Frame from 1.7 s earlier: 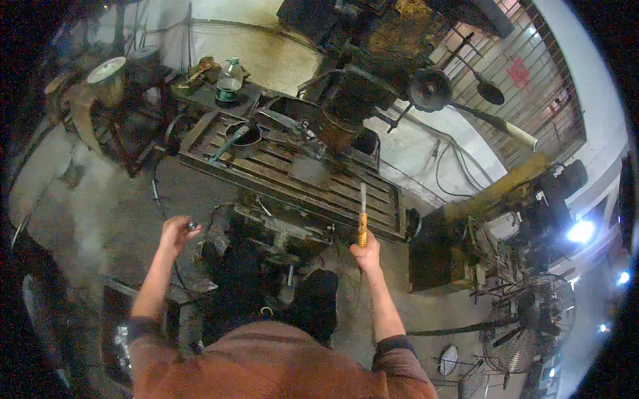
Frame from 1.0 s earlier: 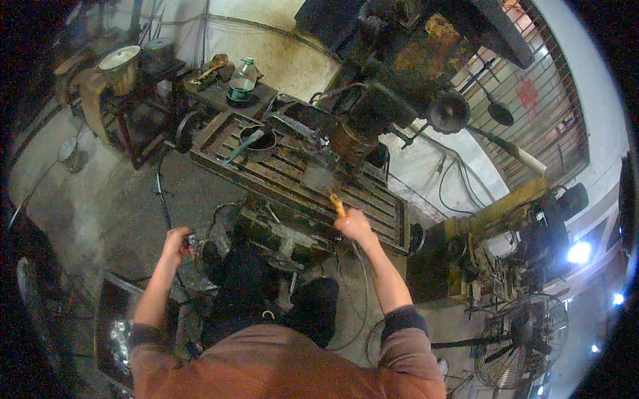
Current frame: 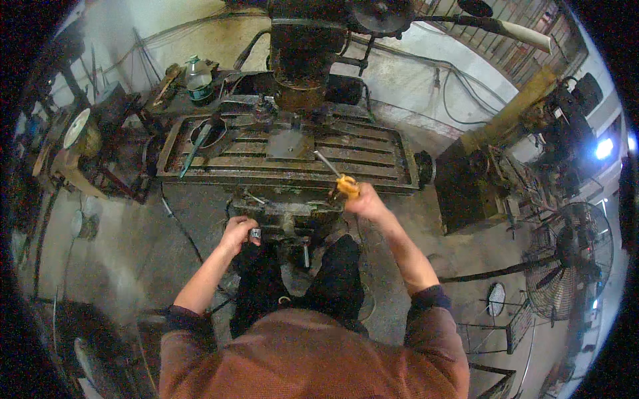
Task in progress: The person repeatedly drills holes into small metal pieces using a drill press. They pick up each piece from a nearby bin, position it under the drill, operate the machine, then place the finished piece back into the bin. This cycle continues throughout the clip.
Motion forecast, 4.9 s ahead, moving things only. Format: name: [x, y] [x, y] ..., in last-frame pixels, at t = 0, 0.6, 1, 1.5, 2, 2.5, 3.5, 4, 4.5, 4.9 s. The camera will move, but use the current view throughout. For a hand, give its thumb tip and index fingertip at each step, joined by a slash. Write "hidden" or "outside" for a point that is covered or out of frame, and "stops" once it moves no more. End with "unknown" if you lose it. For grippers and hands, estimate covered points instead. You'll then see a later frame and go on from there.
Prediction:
drill press feed lever with white handle: [489, 25] [489, 25] [489, 25] [489, 25] [477, 54] [449, 80] [454, 82] [454, 84] [456, 82] [452, 76]
green-handled brush: [196, 149] [196, 149] [196, 149] [196, 149] [196, 149] [196, 149] [268, 128] [278, 131] [281, 140] [272, 137]
small metal block: [255, 234] [280, 146] [286, 135] [297, 123] [296, 123] hidden hidden hidden hidden hidden
left hand: [254, 221]/[256, 227] [284, 149]/[279, 143] [283, 140]/[283, 133] [296, 128]/[287, 121] [296, 126]/[286, 119] [273, 124]/[270, 119] [264, 136]/[262, 135] [276, 136]/[273, 132] [271, 149]/[271, 145] [263, 150]/[262, 146]
right hand: [347, 204]/[340, 193] [347, 199]/[337, 201] [353, 206]/[337, 204] [450, 204]/[440, 209] [548, 121]/[539, 90] [499, 145]/[493, 127] [503, 144]/[495, 122] [494, 149]/[490, 132] [489, 146]/[486, 134] [487, 151]/[480, 140]

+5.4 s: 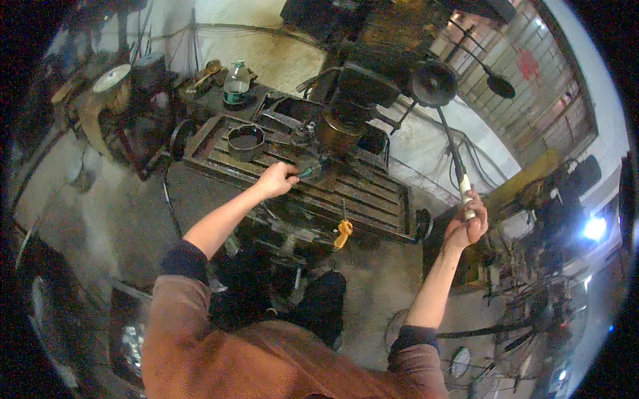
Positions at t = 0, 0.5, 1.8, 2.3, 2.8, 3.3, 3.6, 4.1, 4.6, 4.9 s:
drill press feed lever with white handle: [458, 165] [457, 165] [493, 117] stops
green-handled brush: [307, 173] [306, 173] [306, 164] [248, 142] hidden hidden hidden hidden hidden [247, 156]
left hand: [296, 180]/[296, 174] [292, 179]/[290, 170] [296, 171]/[295, 164] [238, 152]/[238, 140] [231, 149]/[227, 136] [208, 154]/[200, 147] [215, 152]/[208, 146] [200, 163]/[195, 156] [178, 165]/[177, 156] [146, 205]/[144, 201]
right hand: [477, 216]/[468, 205] [474, 210]/[468, 191] [536, 116]/[526, 118] [451, 199]/[458, 177] [254, 271]/[233, 253] [225, 273]/[207, 251] [223, 269]/[207, 246] [205, 273]/[189, 247] [229, 308]/[207, 281] [346, 270]/[346, 258]

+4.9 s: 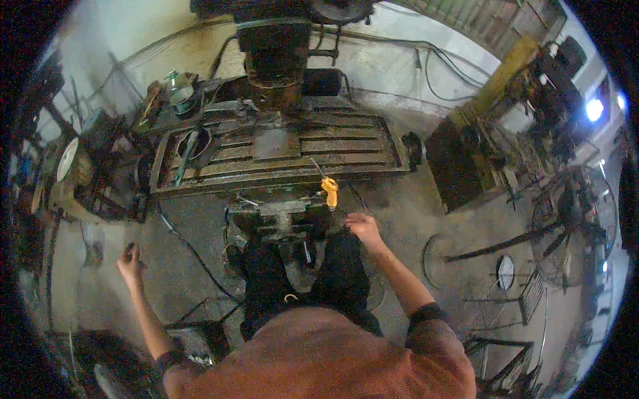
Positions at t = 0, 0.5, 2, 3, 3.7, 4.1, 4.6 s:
yellow air blow gun: [329, 187] [333, 178] [269, 254] [274, 244] [286, 241] [287, 240] [267, 265]
left hand: [134, 247]/[132, 244] [159, 247]/[156, 235] [236, 221]/[240, 218] [198, 347]/[193, 346] [202, 348]/[199, 347] [197, 347]/[191, 344] [184, 278]/[176, 275]
right hand: [350, 226]/[347, 213] [335, 194]/[335, 187] [303, 263]/[307, 254] [309, 246]/[299, 242] [315, 250]/[305, 244] [315, 252]/[304, 244] [294, 271]/[291, 262]

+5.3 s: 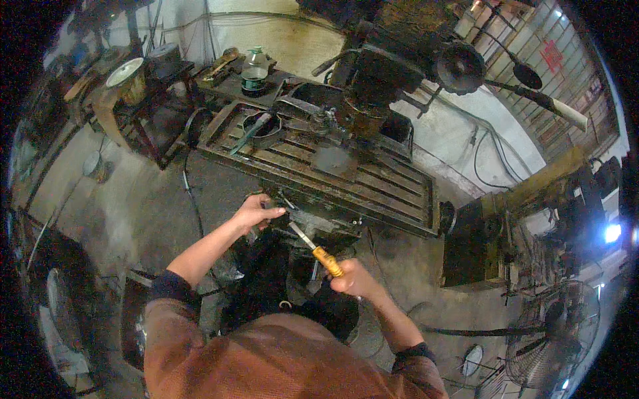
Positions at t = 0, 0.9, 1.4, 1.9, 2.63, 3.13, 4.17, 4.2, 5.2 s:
yellow air blow gun: [323, 258] [372, 217] stops
drill press feed lever with white handle: [542, 100] [542, 100] [542, 100] [542, 100] [501, 156] [495, 148] [487, 147] [486, 147] [499, 156]
small metal block: [272, 206] [324, 152] [344, 142] [340, 140] [340, 143] hidden hidden hidden hidden
left hand: [282, 211]/[273, 206] [327, 158]/[322, 150] [341, 152]/[341, 146] [339, 145]/[332, 140] [338, 147]/[330, 143] [264, 177]/[263, 159] [142, 326]/[139, 333] [143, 324]/[141, 332] [230, 190]/[225, 196]
right hand: [331, 284]/[337, 278] [366, 229]/[364, 226] [394, 258]/[393, 250] [581, 159]/[578, 132] [516, 206]/[515, 201] [509, 202]/[512, 194] [503, 201]/[497, 194] [502, 203]/[498, 192] [512, 195]/[511, 189]

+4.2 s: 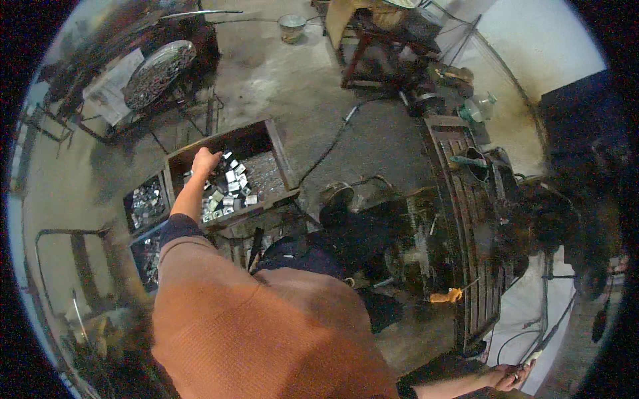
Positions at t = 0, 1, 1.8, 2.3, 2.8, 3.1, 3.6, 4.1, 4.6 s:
yellow air blow gun: [452, 295] [452, 295] [452, 295] [452, 295] [453, 303] [470, 302] [475, 271] [450, 306] [433, 280]
drill press feed lever with white handle: [549, 336] [550, 348] [589, 338] hidden hidden hidden hidden hidden hidden
small metal block: hidden [407, 171] [401, 177] [412, 194] [413, 201] [410, 208] [424, 210] [479, 227] [479, 221]
left hand: [219, 153]/[208, 155] [414, 169]/[406, 168] [410, 175]/[408, 172] [417, 190]/[414, 189] [414, 203]/[410, 200] [413, 208]/[408, 205] [426, 214]/[420, 210] [477, 233]/[477, 224] [476, 225]/[481, 219]

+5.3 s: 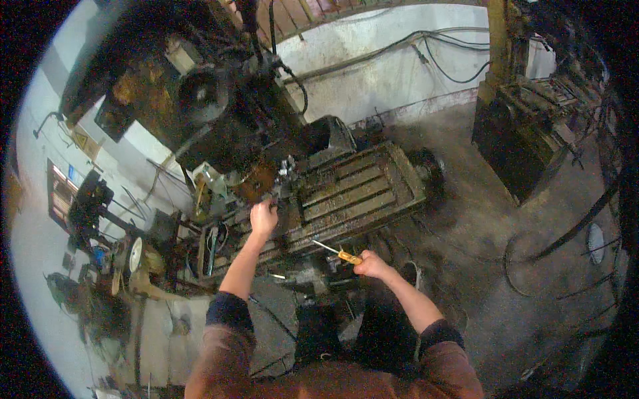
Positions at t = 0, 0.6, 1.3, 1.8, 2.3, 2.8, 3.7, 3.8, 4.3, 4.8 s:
yellow air blow gun: [346, 256] [367, 249] [339, 247] stops
drill press feed lever with white handle: [250, 20] [250, 20] [250, 20] [250, 20] [283, 105] [281, 87] [297, 110] [292, 108] [315, 112] [321, 121]
small metal block: [273, 204] [277, 200] [283, 197] [286, 193] [286, 193] [287, 193] hidden hidden hidden hidden
left hand: [274, 206]/[271, 201] [279, 205]/[275, 199] [284, 201]/[276, 197] [289, 197]/[282, 193] [289, 197]/[282, 201] [289, 198]/[283, 201] [240, 262]/[240, 252] [223, 293]/[222, 285] [243, 397]/[234, 394] outside/[275, 396]
right hand: [355, 269]/[361, 264] [367, 265]/[368, 261] [373, 256]/[383, 252] outside [366, 138]/[381, 118] [353, 94]/[383, 88] [370, 147]/[386, 138] [366, 144]/[379, 138] [384, 158]/[393, 146] [379, 167]/[393, 162]

